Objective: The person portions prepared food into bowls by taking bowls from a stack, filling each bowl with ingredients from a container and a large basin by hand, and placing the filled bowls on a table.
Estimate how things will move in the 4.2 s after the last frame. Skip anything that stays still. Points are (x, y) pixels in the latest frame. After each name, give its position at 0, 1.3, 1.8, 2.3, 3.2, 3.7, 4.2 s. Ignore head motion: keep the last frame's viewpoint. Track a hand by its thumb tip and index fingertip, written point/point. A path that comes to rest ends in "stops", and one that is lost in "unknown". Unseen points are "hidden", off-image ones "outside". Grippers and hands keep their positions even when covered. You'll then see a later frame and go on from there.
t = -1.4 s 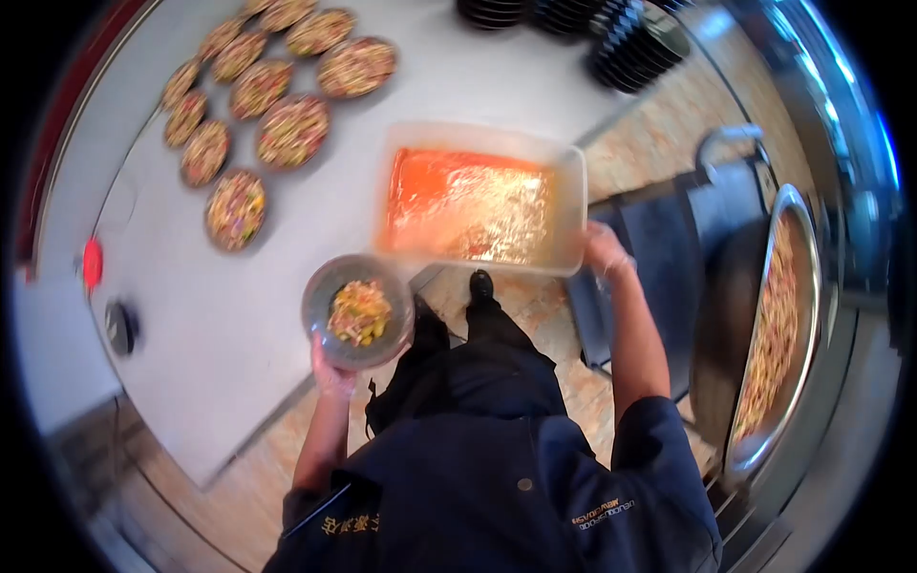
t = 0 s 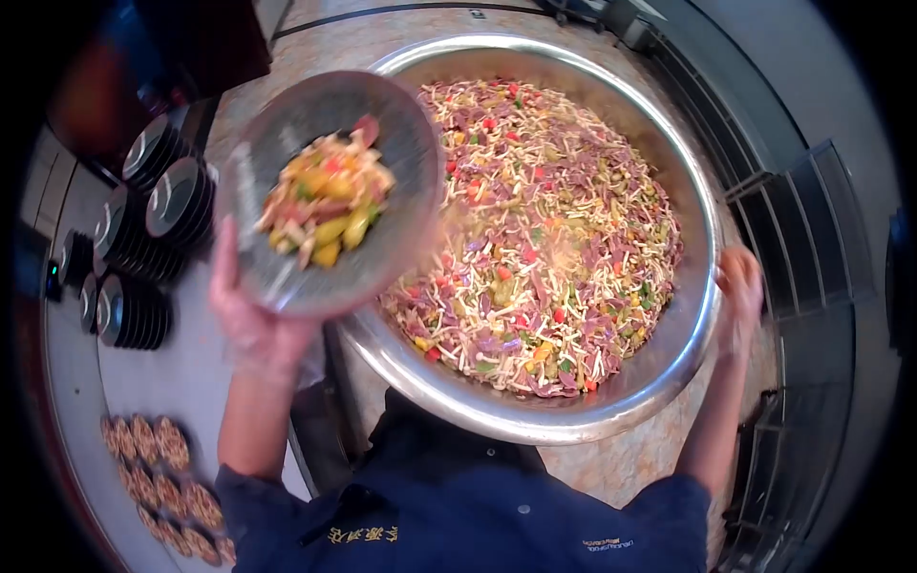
dark glazed bowl with brown rim: (330, 193) (469, 128) (456, 112) (453, 117) stops
left hand: (233, 223)/(278, 186) (435, 114)/(450, 142) (416, 104)/(448, 124) (415, 106)/(444, 128) (417, 93)/(446, 124) (414, 87)/(443, 128) (403, 86)/(441, 112)
right hand: (732, 258)/(730, 247) (477, 118)/(471, 102) (487, 282)/(492, 229) (539, 252)/(538, 232) (448, 117)/(453, 95) (428, 82)/(425, 75) (495, 12)/(485, 24)

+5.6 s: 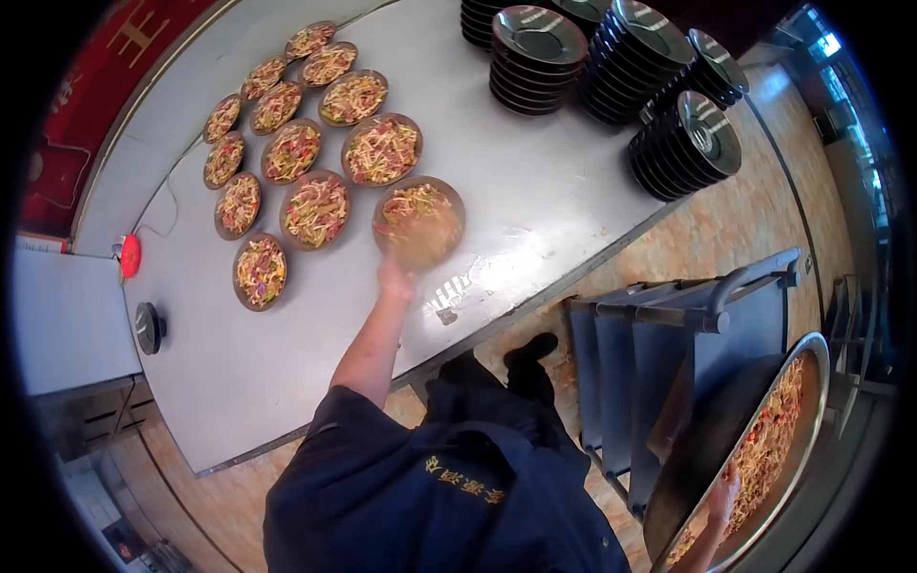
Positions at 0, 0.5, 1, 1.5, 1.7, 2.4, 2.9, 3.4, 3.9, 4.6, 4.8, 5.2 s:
dark glazed bowl with brown rim: (709, 133) (709, 133) (711, 120) (720, 131) (702, 137) (355, 373) (393, 361) (604, 349) (820, 435) (805, 433) (793, 459) (801, 455)
left hand: (389, 241)/(396, 240) (661, 130)/(651, 136) (694, 97)/(682, 89) (705, 101)/(696, 99) (658, 119)/(660, 121) (333, 403)/(335, 384) (358, 386)/(368, 366) (527, 351)/(561, 311) (816, 431)/(820, 407) (815, 425)/(810, 420) (815, 434)/(803, 443) (821, 429)/(809, 441)
right hand: (717, 470)/(730, 455) (703, 481)/(722, 459) (731, 501)/(739, 492) (734, 485)/(736, 480) (763, 474)/(767, 472) (420, 216)/(421, 204) (497, 202)/(481, 189) (774, 467)/(788, 463) (782, 443)/(797, 442) (775, 516)/(787, 497) (800, 488)/(808, 476) (806, 499)/(811, 492)

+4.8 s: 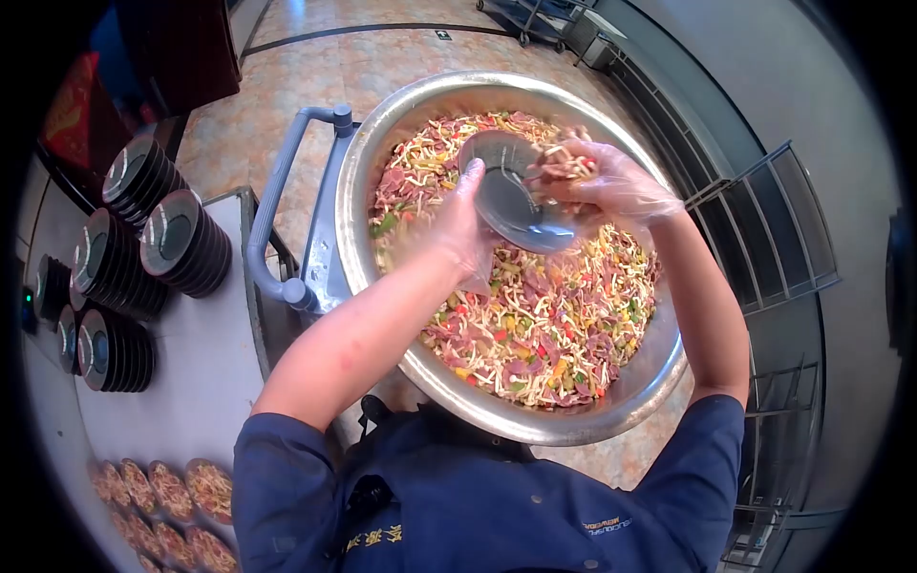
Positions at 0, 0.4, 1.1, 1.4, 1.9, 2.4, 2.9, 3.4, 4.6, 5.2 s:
dark glazed bowl with brown rim: (519, 192) (491, 182) (484, 189) (498, 201) (513, 214) (583, 418) outside outside (245, 562) (245, 562)
left hand: (477, 158)/(502, 169) (464, 151)/(497, 160) (463, 152)/(486, 161) (473, 160)/(502, 178) (489, 165)/(502, 182) (424, 229)/(468, 208) (262, 570)/(261, 527) outside/(276, 571) (164, 266)/(176, 275) (145, 237)/(150, 225)
right hand: (562, 196)/(553, 171) (592, 181)/(584, 168) (600, 260)/(589, 241) (545, 166)/(557, 145) (556, 202)/(549, 183) (617, 246)/(613, 240) (607, 342)/(590, 313) (596, 438)/(598, 424) (464, 276)/(450, 243) (500, 315)/(499, 257)

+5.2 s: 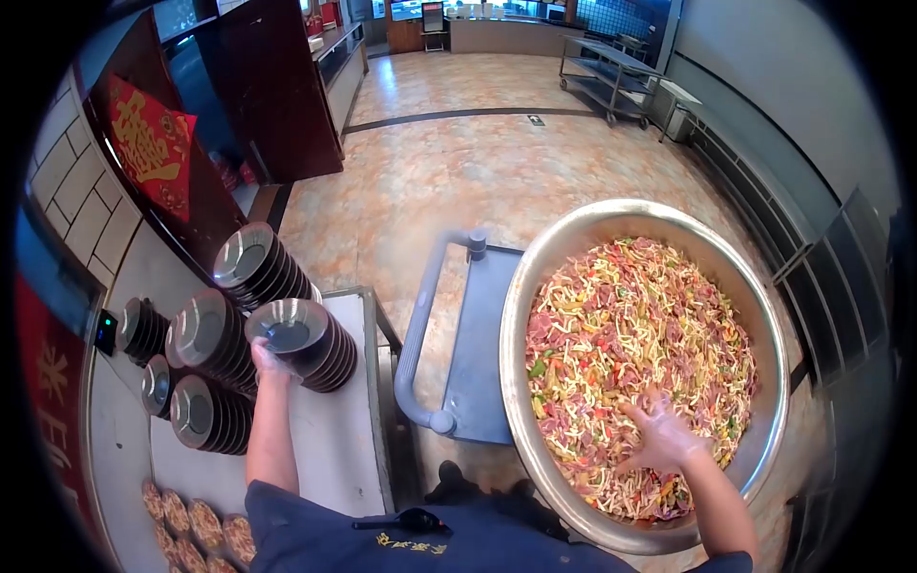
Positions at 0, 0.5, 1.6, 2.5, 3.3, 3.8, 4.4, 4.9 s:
dark glazed bowl with brown rim: (288, 332) (383, 300) (641, 371) (633, 384) (633, 375) (638, 375) (627, 379) (490, 519)
left hand: (267, 334)/(272, 320) (334, 327)/(336, 295) (600, 355)/(609, 342) (601, 356)/(613, 350) (592, 352)/(607, 349) (591, 352)/(611, 355) (585, 367)/(613, 362) (405, 558)/(440, 526)
right hand: (630, 457)/(634, 406) (649, 434)/(644, 423) (617, 479)/(634, 423) (644, 402)/(640, 381) (693, 432)/(692, 428) (716, 386)/(712, 378) (701, 457)/(701, 446) outside

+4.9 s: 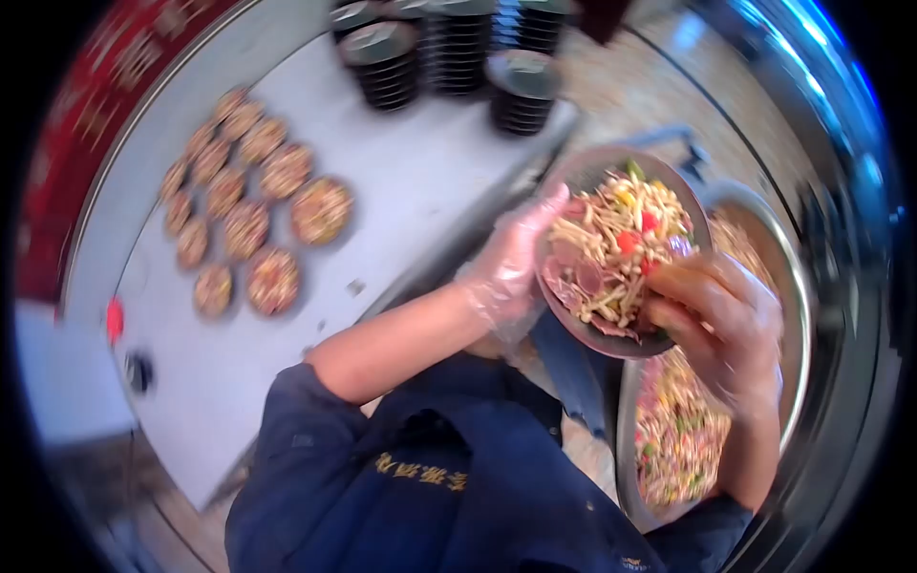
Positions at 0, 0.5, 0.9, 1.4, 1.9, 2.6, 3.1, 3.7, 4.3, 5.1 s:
dark glazed bowl with brown rim: (622, 251) (348, 300) (374, 286) (371, 251) stops
dark glazed bowl with brown rim: (523, 72) (523, 72) (523, 72) (523, 72) (523, 72) (494, 62) (340, 174) (255, 316) (246, 336) (346, 267)
left hand: (555, 186)/(593, 207) (294, 299)/(318, 296) (324, 289)/(334, 288) (342, 248)/(322, 240) (503, 76)/(501, 102) (466, 56)/(470, 57) (305, 212)/(311, 197) (240, 351)/(246, 334) (238, 372)/(242, 356) (285, 288)/(316, 265)
right hand: (666, 305)/(674, 283) (676, 196)/(676, 191) (736, 264)/(739, 268) (693, 326)/(712, 294) (702, 333)/(708, 319) (710, 373)/(715, 364) (717, 390)/(720, 379) (342, 270)/(346, 256) (357, 273)/(354, 260) (666, 397)/(682, 371)

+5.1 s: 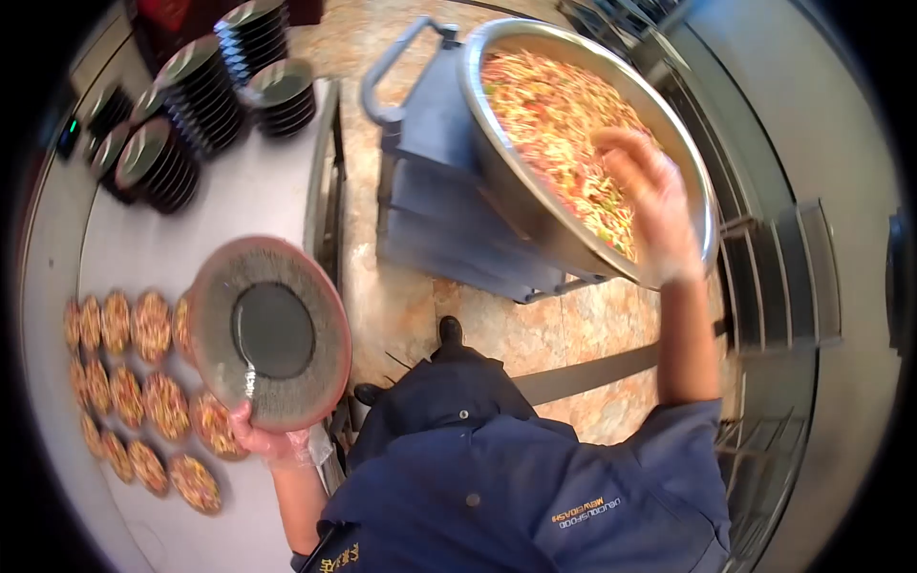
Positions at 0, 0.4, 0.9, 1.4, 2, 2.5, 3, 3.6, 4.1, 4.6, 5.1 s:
dark glazed bowl with brown rim: (269, 332) (473, 52) (484, 40) (495, 47) (497, 48) (500, 53) (507, 55) (506, 62) stops
left hand: (240, 403)/(244, 360) (462, 60)/(443, 54) (489, 52)/(465, 44) (499, 48)/(470, 41) (497, 51)/(475, 41) (493, 53)/(472, 46) (495, 57)/(484, 51) (487, 63)/(477, 55) (494, 61)/(475, 56) (494, 58)/(480, 52) (496, 63)/(471, 56)
right hand: (609, 160)/(599, 143) (672, 176)/(661, 181) (626, 115)/(611, 122) (659, 140)/(661, 143) (595, 119)/(576, 120) (669, 188)/(657, 199) (611, 106)/(595, 128) (644, 210)/(633, 230) (635, 123)/(617, 140) (656, 232)/(651, 248) (620, 167)/(598, 189)

